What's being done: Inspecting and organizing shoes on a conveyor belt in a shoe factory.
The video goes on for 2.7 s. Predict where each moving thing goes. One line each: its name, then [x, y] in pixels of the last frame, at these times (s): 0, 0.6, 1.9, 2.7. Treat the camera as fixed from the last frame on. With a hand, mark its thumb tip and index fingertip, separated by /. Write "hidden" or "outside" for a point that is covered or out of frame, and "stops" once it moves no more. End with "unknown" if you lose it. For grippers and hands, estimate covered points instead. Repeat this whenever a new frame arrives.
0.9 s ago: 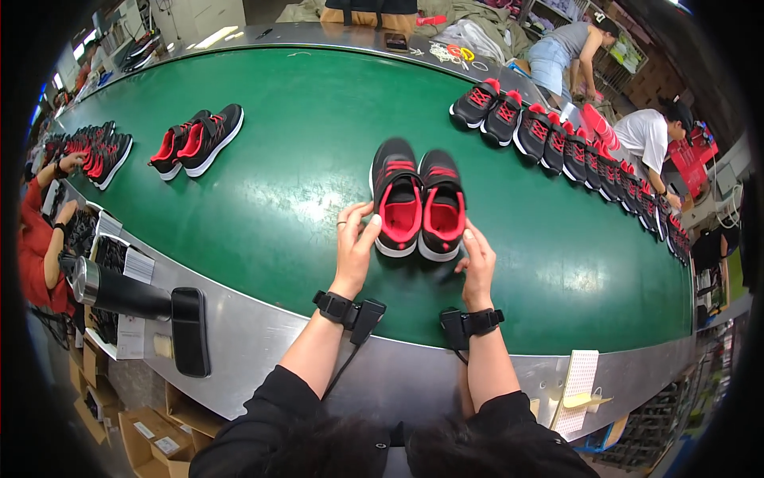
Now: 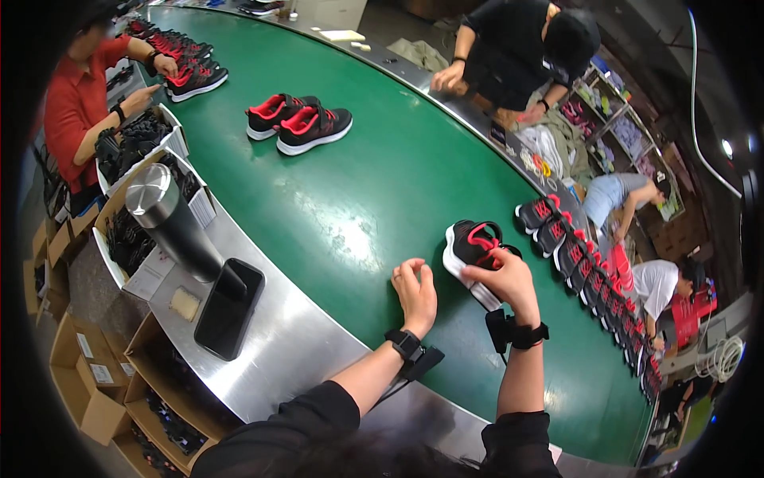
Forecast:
pair of black and red sneakers: [475, 257] [351, 173] stops
left hand: [426, 267]/[420, 263] [456, 282]/[448, 277] [469, 323]/[469, 323] [494, 329]/[488, 329]
right hand: [466, 272]/[485, 264] [404, 258]/[414, 221] [466, 332]/[454, 337] [481, 339]/[474, 334]

